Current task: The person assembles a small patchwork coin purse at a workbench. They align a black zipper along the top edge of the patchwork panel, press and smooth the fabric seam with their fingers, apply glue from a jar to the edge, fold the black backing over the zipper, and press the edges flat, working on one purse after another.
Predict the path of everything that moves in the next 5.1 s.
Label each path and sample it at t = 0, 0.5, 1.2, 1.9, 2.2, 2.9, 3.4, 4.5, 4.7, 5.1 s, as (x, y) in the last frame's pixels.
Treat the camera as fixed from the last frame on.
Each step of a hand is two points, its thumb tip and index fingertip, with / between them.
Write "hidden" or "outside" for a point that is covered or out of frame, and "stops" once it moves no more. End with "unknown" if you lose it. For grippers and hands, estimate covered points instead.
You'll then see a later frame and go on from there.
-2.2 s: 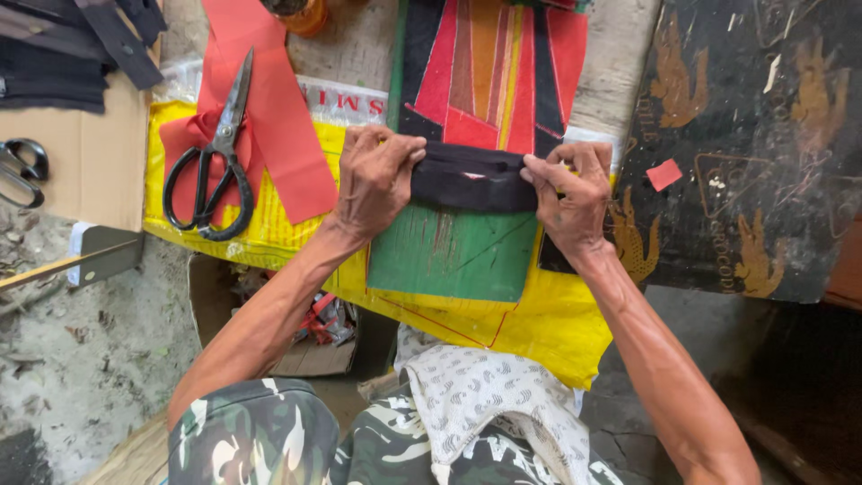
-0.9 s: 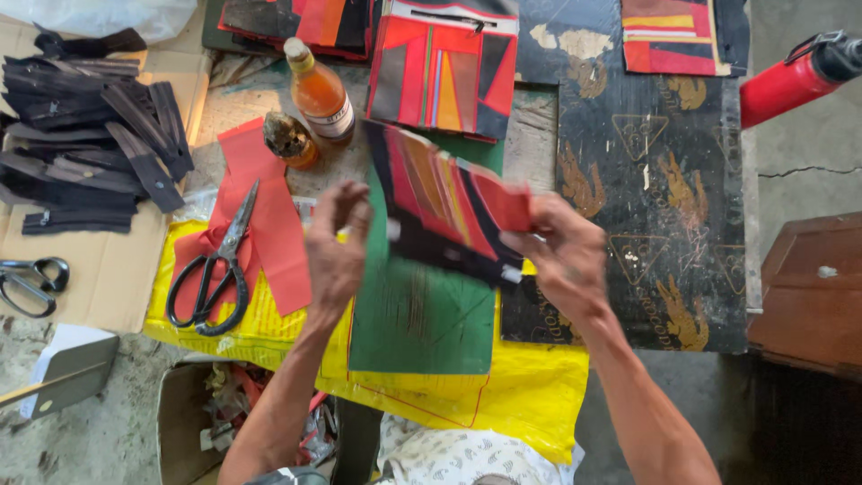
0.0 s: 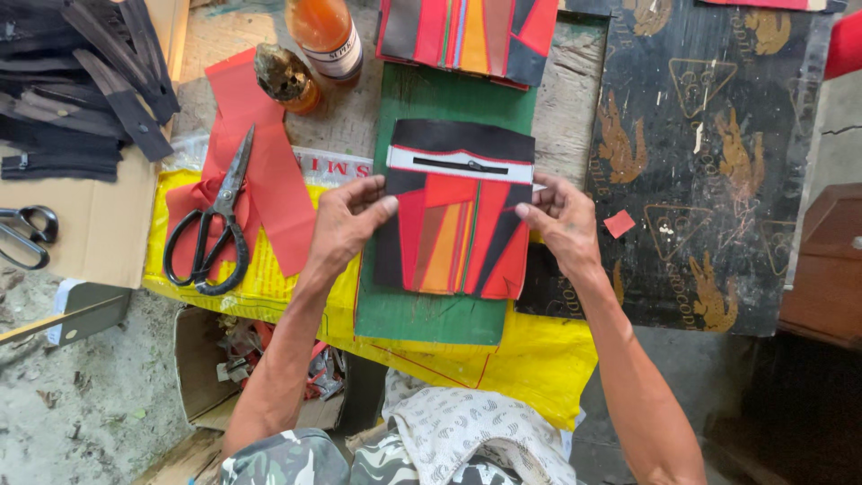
patchwork panel with white zipper trim: (454, 209) outside outside stops
patchwork panel with cream slot trim: outside outside outside outside (695, 167) (638, 247) stops
black zipper: outside outside outside (802, 24) (708, 187) (694, 207) (534, 257) (462, 244) (475, 231) (476, 225)
left hand: (394, 203)/(386, 178) outside (492, 91)/(498, 67) (555, 128)/(556, 102) (554, 179)/(551, 157) (594, 323)/(601, 301) (511, 273)/(518, 246) (448, 250)/(455, 237) (464, 226)/(469, 208) (459, 225)/(462, 205)
right hand: (518, 210)/(532, 175) outside outside (789, 57)/(828, 32) (695, 252)/(728, 207) (700, 244)/(718, 241) (547, 284)/(561, 254) (477, 242)/(473, 222) (486, 234)/(488, 211) (494, 225)/(501, 196)

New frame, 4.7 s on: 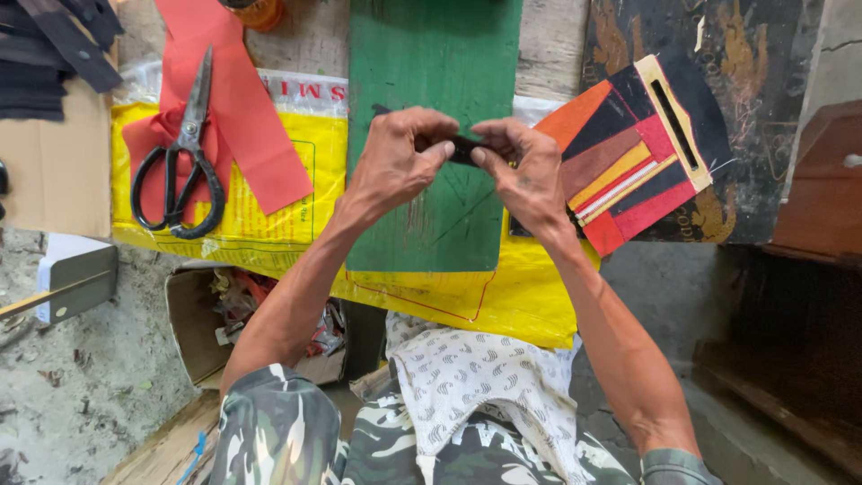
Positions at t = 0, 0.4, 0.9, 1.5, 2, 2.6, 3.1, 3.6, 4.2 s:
black zipper: (462, 148) (462, 145) (459, 146) (457, 147) (426, 143) (425, 143) (433, 144) stops
left hand: (450, 142)/(454, 122) (445, 144)/(446, 124) (457, 141)/(450, 123) (453, 139)/(443, 125) (396, 126)/(380, 113) (391, 126)/(376, 115) (365, 107)/(359, 94) (571, 204)/(591, 160) (587, 215)/(590, 164)
right hand: (474, 152)/(474, 126) (481, 144)/(487, 111) (491, 148)/(492, 117) (484, 150)/(486, 132) (470, 149)/(471, 136) (469, 154)/(471, 138) (540, 151)/(552, 157) (653, 216)/(707, 199) (678, 187)/(744, 173)

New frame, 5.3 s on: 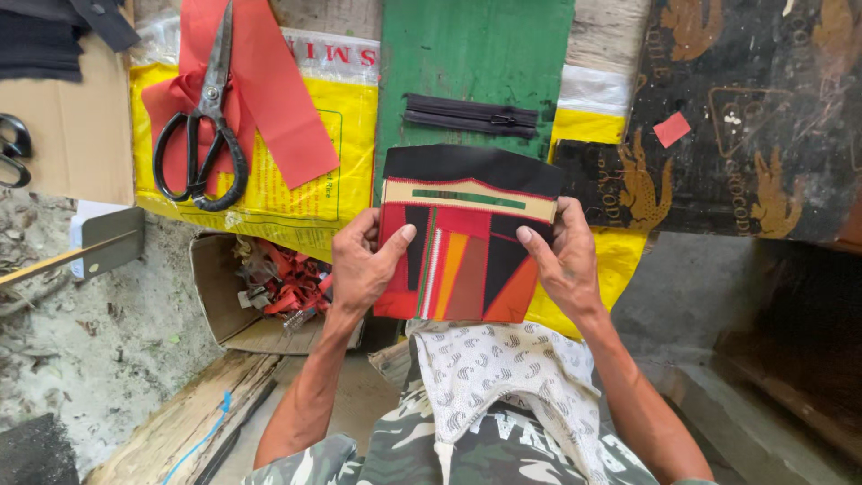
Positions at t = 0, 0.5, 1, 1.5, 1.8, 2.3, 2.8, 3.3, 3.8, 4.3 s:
patchwork panel with cream slot trim: (465, 233) (459, 232) (457, 229) (456, 219) (461, 206) (465, 169) (466, 142) stops
left hand: (409, 230)/(406, 221) (407, 226)/(403, 221) (410, 223)/(404, 213) (417, 224)/(409, 200) (422, 212)/(413, 182) (425, 173)/(410, 146) (431, 142)/(413, 107) stops
right hand: (520, 230)/(532, 207) (532, 214)/(542, 192) (536, 211)/(542, 191) (531, 207)/(540, 191) (534, 199)/(540, 186) (544, 162)/(554, 150) (542, 121)/(557, 110) stops

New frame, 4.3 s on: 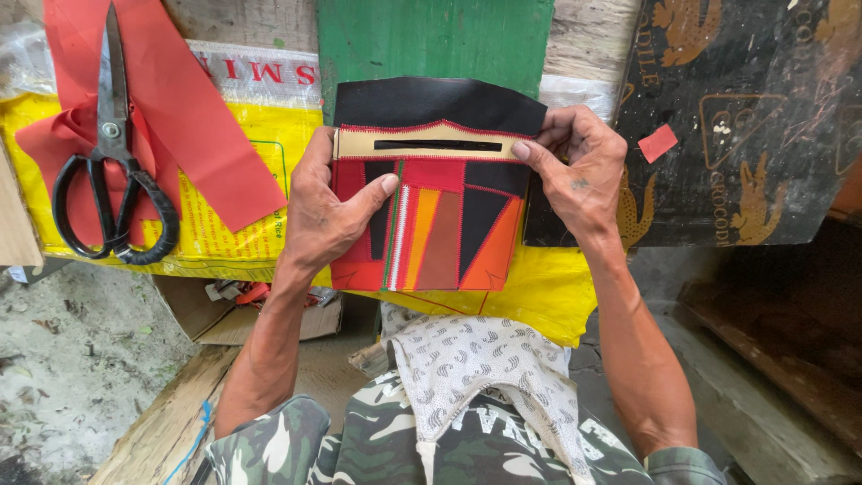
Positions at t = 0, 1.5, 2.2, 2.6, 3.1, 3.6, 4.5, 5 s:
black zipper: (436, 144) (436, 144) (436, 144) (436, 144) (431, 145) (428, 141) (416, 138) (396, 135)
left hand: (393, 179)/(370, 147) (370, 150)/(365, 155) (373, 148)/(369, 154) (332, 137)/(369, 153) (350, 148)/(360, 132) (355, 146)/(362, 130) (358, 122)/(315, 76) (353, 128)/(312, 74)
right hand: (517, 143)/(535, 130) (495, 154)/(500, 143) (493, 153)/(496, 141) (494, 155)/(495, 145) (495, 151)/(495, 146) (486, 154)/(484, 144) (463, 144)/(463, 133) (415, 143)/(407, 130)

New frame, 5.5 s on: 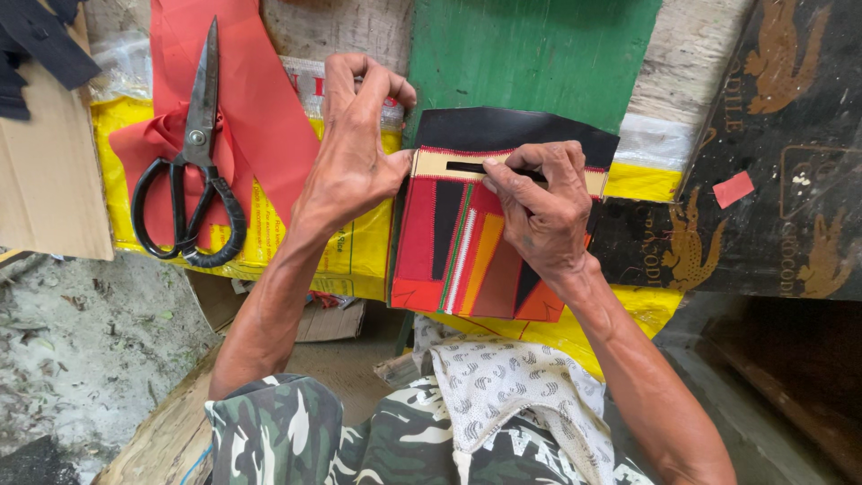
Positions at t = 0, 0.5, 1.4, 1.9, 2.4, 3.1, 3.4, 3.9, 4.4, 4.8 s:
patchwork panel with cream slot trim: (496, 216) (496, 214) (497, 214) (494, 212) (498, 216) (500, 218) (503, 220) (505, 223) (503, 222) (505, 233)
black zipper: (474, 167) (506, 174) (510, 172) (508, 170) hidden hidden hidden (525, 179) (511, 177) (517, 186)
left hand: (433, 156)/(404, 99) (428, 158)/(401, 97) (418, 159)/(403, 95) (415, 156)/(404, 94) (435, 169)/(438, 143) (492, 190)/(512, 170) (530, 202)/(560, 174) (487, 177)/(498, 167) (440, 173)/(448, 159) (450, 175)/(451, 117)
right hand: (491, 178)/(487, 165) (470, 177)/(469, 165) (455, 177)/(458, 159) (454, 176)/(457, 156) (462, 175)/(462, 158) (533, 187)/(534, 173) (563, 185)/(568, 172) (574, 192)/(576, 181) (572, 193)/(585, 167) (583, 187)/(623, 157)

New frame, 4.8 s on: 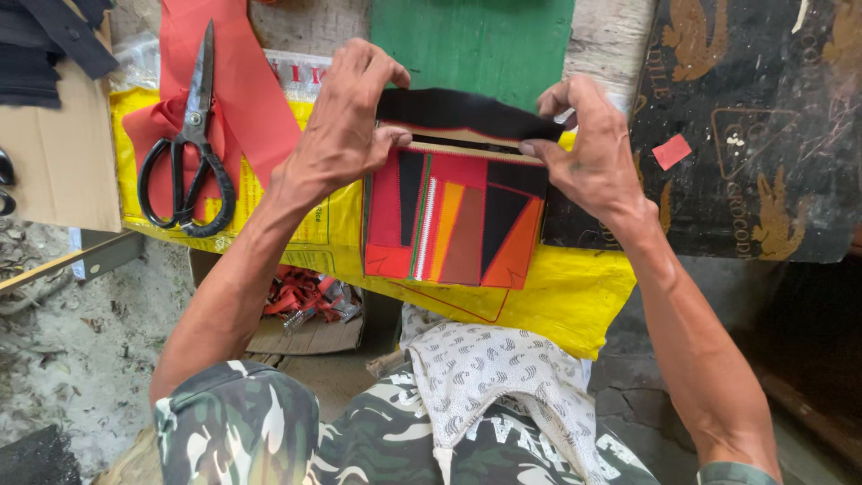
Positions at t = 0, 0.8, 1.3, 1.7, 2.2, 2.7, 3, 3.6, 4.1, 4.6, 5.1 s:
patchwork panel with cream slot trim: (458, 189) (482, 80) (485, 80) (485, 85) (480, 89) (481, 82) (480, 94) (481, 93) (481, 91) (469, 78) (465, 82)
black zipper: (465, 144) (468, 145) (490, 142) (486, 146) (470, 140) (472, 139) (467, 143) (468, 142) (470, 140) (446, 129) (430, 128)
left hand: (406, 138)/(397, 79) (378, 170)/(391, 134) (483, 149)/(499, 104) (480, 156)/(501, 119) (413, 136)/(411, 115) (463, 193)/(467, 157) (508, 230)/(502, 177) (462, 215)/(443, 174) (427, 204)/(403, 168) (513, 198)/(509, 153) (497, 202)/(486, 149)
right hand: (527, 147)/(555, 112) (565, 206)/(552, 178) (503, 152)/(509, 135) (503, 154)/(507, 136) (522, 156)/(527, 138) (552, 172)/(543, 155) (525, 194)/(521, 171) (532, 195)/(530, 158) (540, 197)/(538, 157) (539, 179)/(538, 148) (518, 179)/(511, 129)

